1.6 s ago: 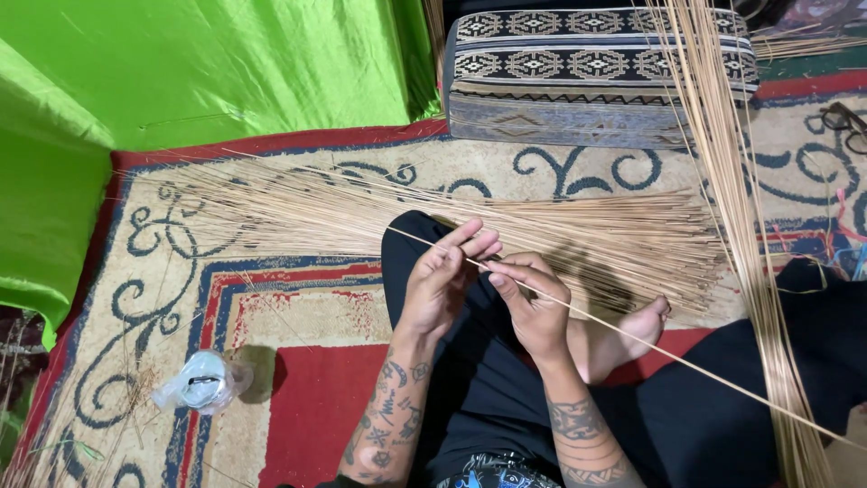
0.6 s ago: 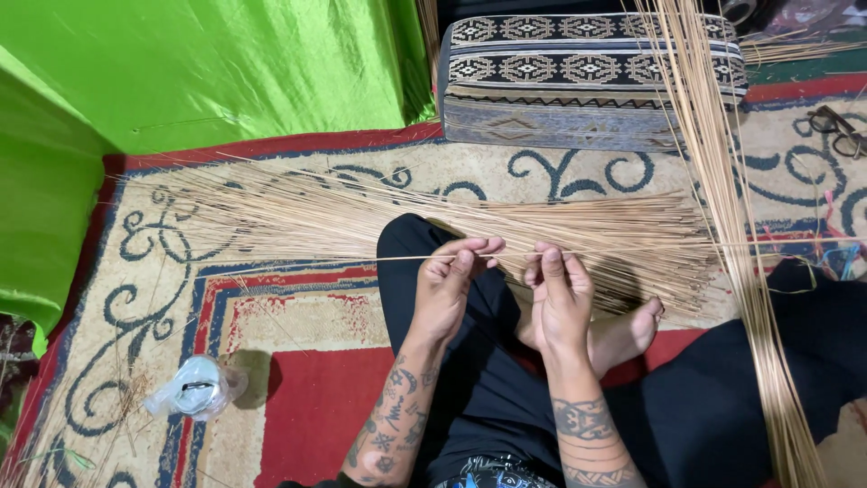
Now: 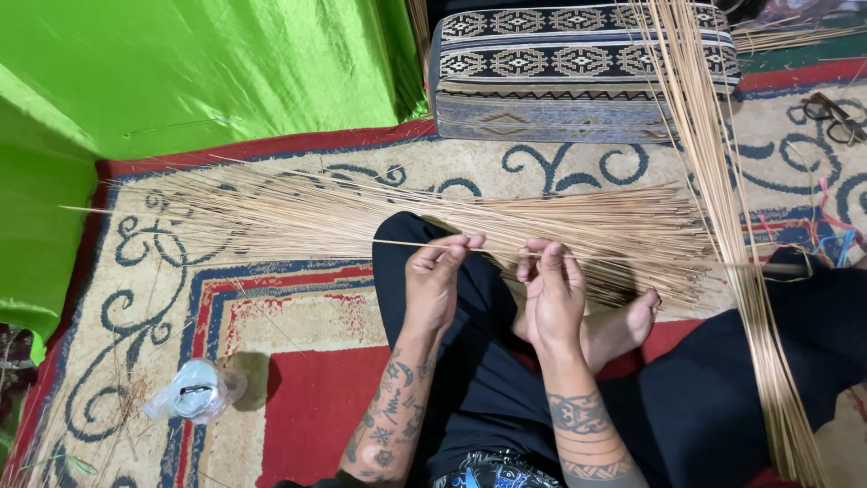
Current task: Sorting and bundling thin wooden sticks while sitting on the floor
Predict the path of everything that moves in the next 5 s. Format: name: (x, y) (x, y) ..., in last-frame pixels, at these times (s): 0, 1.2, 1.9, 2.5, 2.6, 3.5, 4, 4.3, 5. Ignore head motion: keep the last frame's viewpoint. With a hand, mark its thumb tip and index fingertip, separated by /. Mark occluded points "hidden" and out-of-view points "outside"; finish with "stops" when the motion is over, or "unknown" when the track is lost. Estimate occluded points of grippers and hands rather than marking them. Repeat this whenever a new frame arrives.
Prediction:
single thin wooden stick: (440, 245) (413, 244) (405, 238) (401, 234) (401, 236) (321, 272) (341, 276) (334, 251) (332, 249)
left hand: (463, 246)/(465, 237) (442, 244)/(441, 238) (417, 238)/(423, 222) (406, 236)/(406, 221) (406, 236)/(406, 223) (490, 256)/(495, 250) (469, 252)/(477, 235) (435, 243)/(440, 234) (445, 246)/(447, 230)
right hand: (558, 245)/(536, 243) (525, 247)/(512, 246) (578, 250)/(569, 236) (565, 250)/(558, 232) (566, 249)/(558, 232) (564, 245)/(559, 226) (558, 247)/(559, 228) (576, 252)/(581, 224) (576, 245)/(574, 241)

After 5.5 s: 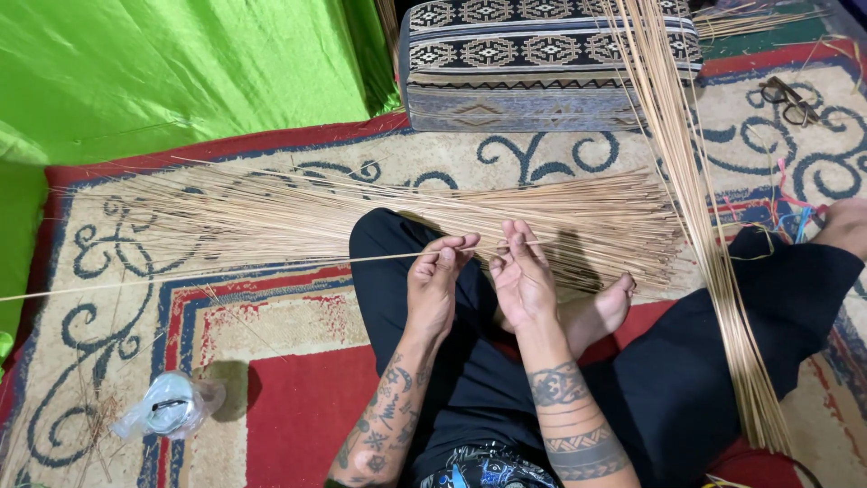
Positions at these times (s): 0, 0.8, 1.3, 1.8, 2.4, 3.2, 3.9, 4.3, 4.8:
single thin wooden stick: (264, 267) (270, 277) (262, 270) (277, 293) (265, 253) (547, 129) (549, 140) (549, 155) (589, 162)
left hand: (451, 246)/(461, 237) (446, 246)/(451, 231) (435, 243)/(445, 227) (448, 248)/(450, 227) (436, 242)/(443, 237) (494, 282)/(505, 271) (500, 306)/(504, 298) (498, 321)/(509, 319) (503, 329)/(510, 308)
right hand: (519, 235)/(517, 227) (527, 238)/(518, 235) (527, 236)/(520, 226) (554, 235)/(546, 224) (534, 236)/(546, 228) (492, 253)/(488, 244) (504, 253)/(497, 244) (506, 253)/(501, 246) (535, 241)/(530, 243)

